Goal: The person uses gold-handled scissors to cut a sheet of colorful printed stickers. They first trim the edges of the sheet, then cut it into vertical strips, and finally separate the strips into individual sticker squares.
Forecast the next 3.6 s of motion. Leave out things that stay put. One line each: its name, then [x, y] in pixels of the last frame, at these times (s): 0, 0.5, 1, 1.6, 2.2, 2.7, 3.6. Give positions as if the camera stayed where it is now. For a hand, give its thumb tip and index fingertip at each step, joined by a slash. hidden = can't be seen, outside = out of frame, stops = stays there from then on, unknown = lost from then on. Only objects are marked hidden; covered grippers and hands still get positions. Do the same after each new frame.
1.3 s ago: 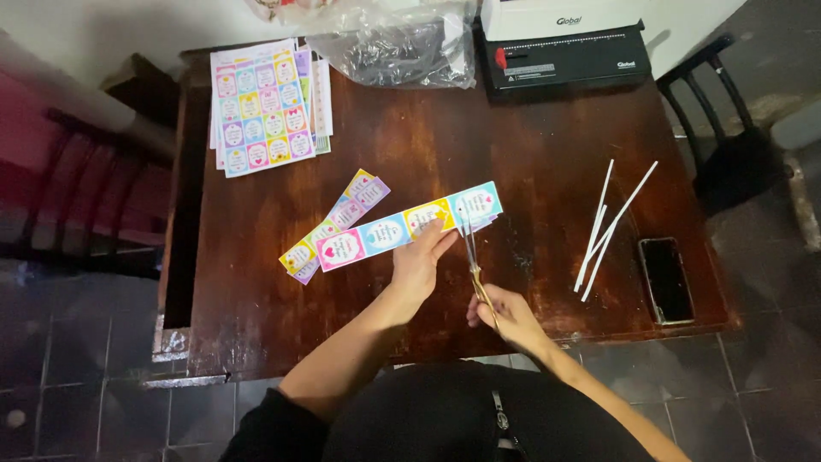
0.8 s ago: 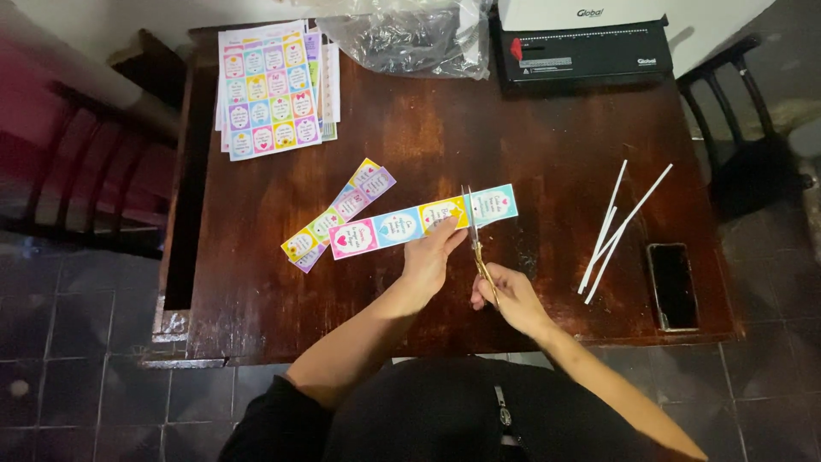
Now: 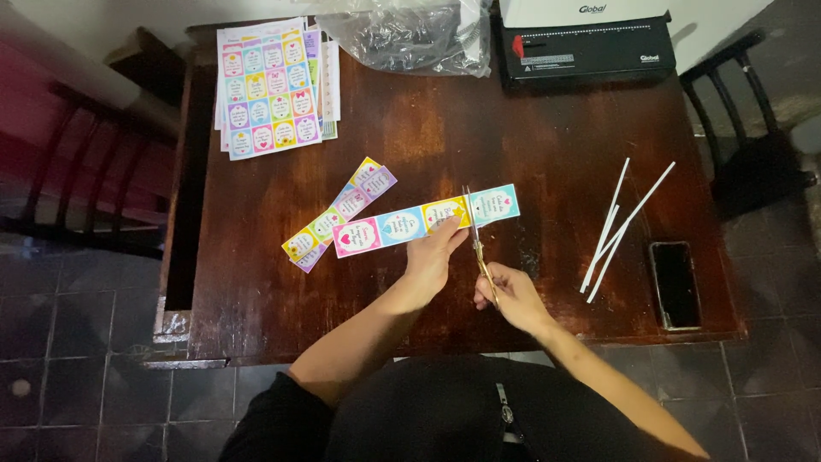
gold-handled scissors: [478, 253] [477, 255] [480, 256] [468, 274] [469, 258] [471, 256] [479, 257]
pink, blue and yellow sticker strip: [425, 221] [423, 223] [413, 225] [417, 215] [432, 211] [434, 211] [446, 215]
teal sticker square: [494, 204] [491, 206] [481, 229] stops
left hand: [454, 221]/[456, 214] [452, 221]/[454, 217] [426, 232]/[431, 227] [428, 224]/[429, 217] [447, 221]/[448, 215] [448, 219]/[450, 215] [422, 222]/[424, 218]
right hand: [477, 282]/[479, 290] [476, 283]/[479, 293] [477, 284]/[481, 295] [466, 303]/[472, 309] [466, 285]/[469, 294] [469, 284]/[474, 296] [475, 287]/[481, 299]

